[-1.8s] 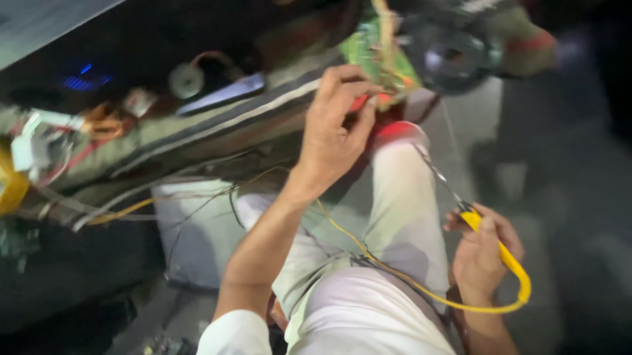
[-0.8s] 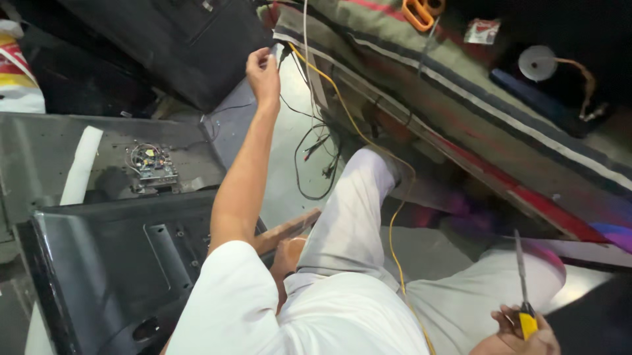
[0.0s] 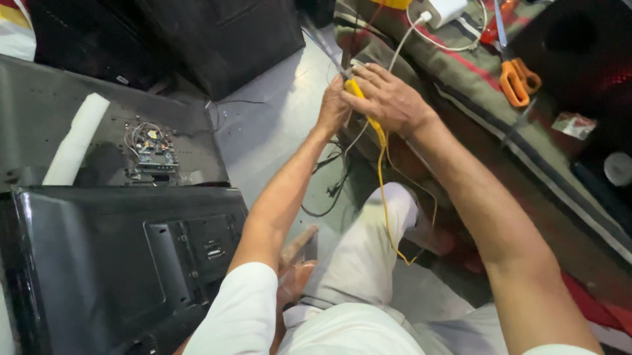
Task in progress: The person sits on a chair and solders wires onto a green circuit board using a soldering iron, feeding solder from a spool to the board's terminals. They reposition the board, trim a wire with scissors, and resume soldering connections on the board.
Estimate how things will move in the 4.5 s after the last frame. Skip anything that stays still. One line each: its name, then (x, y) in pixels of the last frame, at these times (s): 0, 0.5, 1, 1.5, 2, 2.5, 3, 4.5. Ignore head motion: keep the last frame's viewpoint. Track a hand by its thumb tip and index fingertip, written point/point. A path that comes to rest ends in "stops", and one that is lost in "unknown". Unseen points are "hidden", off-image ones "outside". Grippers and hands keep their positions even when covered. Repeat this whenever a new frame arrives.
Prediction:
yellow soldering iron: (355, 91) (345, 56) (435, 186) outside outside outside outside outside
white spool of copper solder wick: (619, 169) (619, 169) (619, 169) (619, 169) (619, 169) (619, 169) outside (616, 311)
left hand: (370, 79)/(368, 58) (338, 64)/(346, 39) (381, 237)/(397, 227) outside/(601, 347) outside outside outside outside
right hand: (353, 103)/(330, 88) (347, 67)/(328, 56) (433, 189)/(425, 182) outside outside outside outside outside

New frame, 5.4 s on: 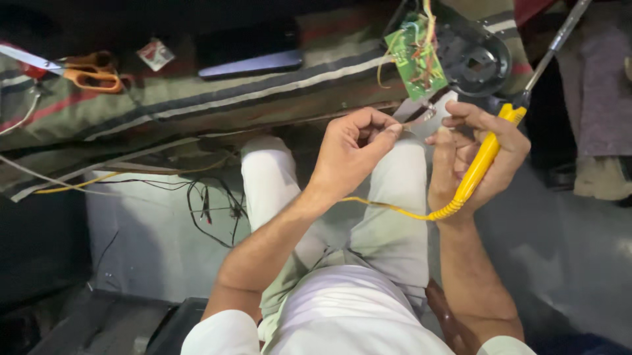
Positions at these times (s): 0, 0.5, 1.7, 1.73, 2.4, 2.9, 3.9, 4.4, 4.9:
yellow soldering iron: (507, 120) (539, 139) (529, 150) (525, 154) (480, 179) (480, 179) (475, 171) (469, 171) (477, 176)
green circuit board with wires: (416, 59) (416, 59) (394, 69) (394, 68) (394, 68) (394, 70) (391, 68) (392, 68) (396, 71)
white spool of copper solder wick: (403, 126) (417, 152) (404, 115) (404, 114) (397, 110) (363, 138) (376, 115) (373, 114) (348, 105)
left hand: (397, 130)/(399, 131) (426, 156)/(430, 153) (427, 109)/(424, 103) (427, 108)/(424, 102) (430, 96)/(427, 92) (439, 69)/(450, 53) (432, 69)/(440, 61) (430, 67)/(440, 57) (431, 66)/(424, 50)
right hand: (445, 130)/(483, 124) (481, 144)/(522, 142) (501, 172)/(535, 145) (502, 181)/(535, 150) (490, 186)/(482, 163) (492, 184)/(480, 164) (486, 176)/(474, 157) (473, 175)/(469, 156) (487, 182)/(475, 162)

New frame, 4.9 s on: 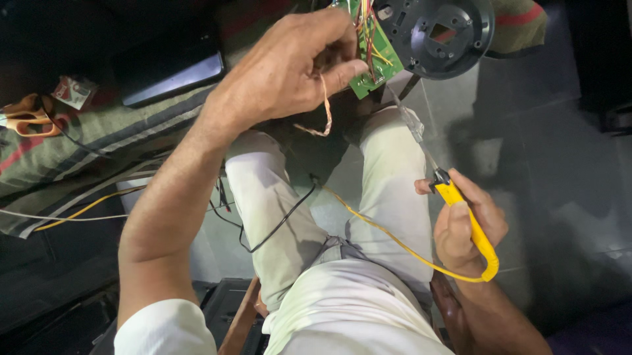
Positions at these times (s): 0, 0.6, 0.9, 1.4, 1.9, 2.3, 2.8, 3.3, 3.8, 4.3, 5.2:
yellow soldering iron: (451, 194) (605, 196) (582, 179) (474, 195) (458, 188) (454, 185) (451, 190) (445, 192) (448, 196) (449, 193) (447, 190)
white spool of copper solder wick: (325, 91) (346, 97) (352, 101) (350, 90) (353, 94) (359, 97) (358, 104) (358, 105) (356, 95) (347, 106) (355, 102)
left hand: (360, 70)/(345, 51) (360, 77)/(380, 59) (364, 73)/(376, 63) (364, 59)/(369, 43) (366, 68)/(376, 56) (369, 70)/(376, 54) (366, 74)/(371, 60) (367, 79)/(370, 62) (360, 62)/(366, 55) (365, 86)/(369, 63) (368, 78)/(372, 67)
right hand: (461, 205)/(451, 174) (620, 196)/(580, 174) (607, 177)/(585, 165) (485, 210)/(480, 188) (475, 203)/(463, 178) (470, 197)/(459, 175) (463, 198)/(456, 178) (458, 199)/(450, 180) (464, 203)/(452, 185) (464, 202)/(454, 183) (464, 200)/(456, 179)

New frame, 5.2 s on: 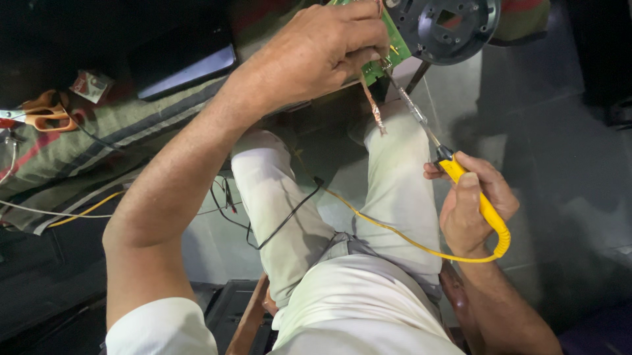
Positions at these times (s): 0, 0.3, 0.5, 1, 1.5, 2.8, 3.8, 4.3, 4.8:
yellow soldering iron: (453, 171) (451, 172) (456, 173) (603, 209) (476, 188) (453, 170) (462, 160) (494, 178) (579, 216)
white spool of copper solder wick: (363, 84) (362, 81) (352, 68) (335, 68) (353, 98) (350, 95) (347, 98) (318, 102) hidden
left hand: (375, 60)/(379, 49) (374, 57)/(377, 40) (366, 46)/(367, 34) (365, 45)/(357, 33) (363, 59)/(362, 42) (362, 56)/(363, 41) (362, 53)/(376, 35) (326, 54)/(331, 25) outside
right hand: (470, 179)/(461, 161) (467, 180)/(460, 160) (475, 188)/(468, 168) (605, 193)/(569, 185) (489, 202)/(484, 180) (459, 176)/(457, 156) (475, 165)/(467, 153) (521, 182)/(513, 171) (585, 213)/(575, 207)

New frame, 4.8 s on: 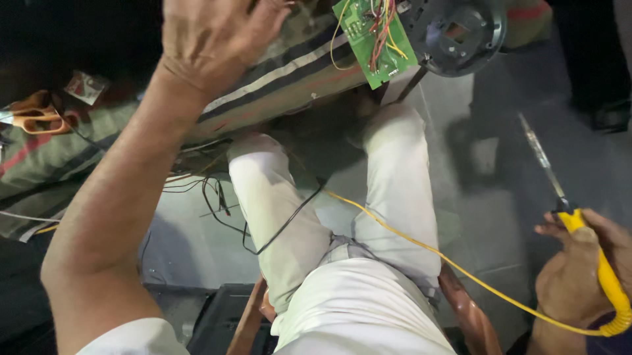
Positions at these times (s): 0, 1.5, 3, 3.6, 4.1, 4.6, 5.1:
yellow soldering iron: (575, 224) (555, 232) (490, 163) (488, 161) (472, 164) (463, 165) (462, 164)
green circuit board with wires: (375, 37) (375, 37) (375, 37) (388, 22) (392, 19) stops
white spool of copper solder wick: hidden (397, 87) (400, 65) (399, 66) (398, 62) (396, 60) (395, 58)
left hand: (264, 11)/outside (373, 91)/(373, 80) (404, 79)/(395, 65) (395, 78)/(391, 69) (395, 77)/(389, 64) stops
right hand: (581, 221)/(570, 215) (558, 229)/(562, 216) (484, 171)/(495, 149) (483, 167)/(492, 152) (471, 167)/(480, 151) (464, 170)/(473, 153) (459, 167)/(470, 149)

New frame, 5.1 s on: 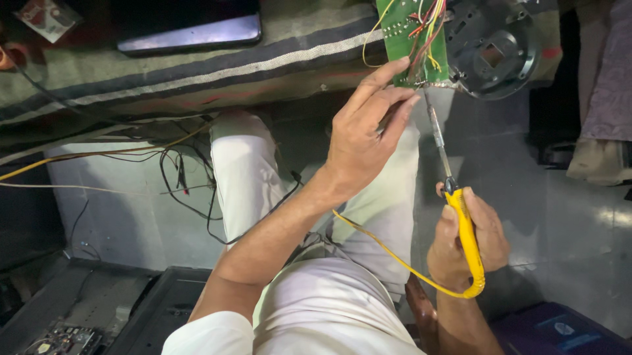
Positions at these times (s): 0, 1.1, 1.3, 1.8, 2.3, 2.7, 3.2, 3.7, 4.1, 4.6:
yellow soldering iron: (456, 202) (459, 201) (458, 200) (467, 203) (481, 197) (496, 186) (468, 195) (464, 194) (451, 193) (446, 191)
green circuit board with wires: (413, 40) (416, 39) (417, 37) (413, 37) (407, 39) (411, 38) (417, 32) (415, 31) (404, 30) (401, 38)
white spool of copper solder wick: (415, 88) (417, 86) (418, 84) (415, 85) (409, 87) (410, 86) (413, 81) (408, 79) (399, 82) (399, 83)
left hand: (412, 104)/(408, 91) (414, 99)/(410, 88) (414, 99)/(410, 86) (413, 98)/(407, 87) (407, 103)/(402, 88) (407, 102)/(403, 87) (406, 98)/(405, 84) (401, 95)/(396, 73) (382, 99)/(387, 83) (383, 99)/(388, 88)
right hand: (453, 204)/(466, 189) (452, 202)/(469, 192) (446, 202)/(466, 192) (456, 204)/(469, 197) (472, 202)/(486, 191) (491, 192)/(506, 178) (471, 196)/(483, 181) (467, 198)/(476, 180) (455, 197)/(463, 178) (452, 196)/(460, 177)

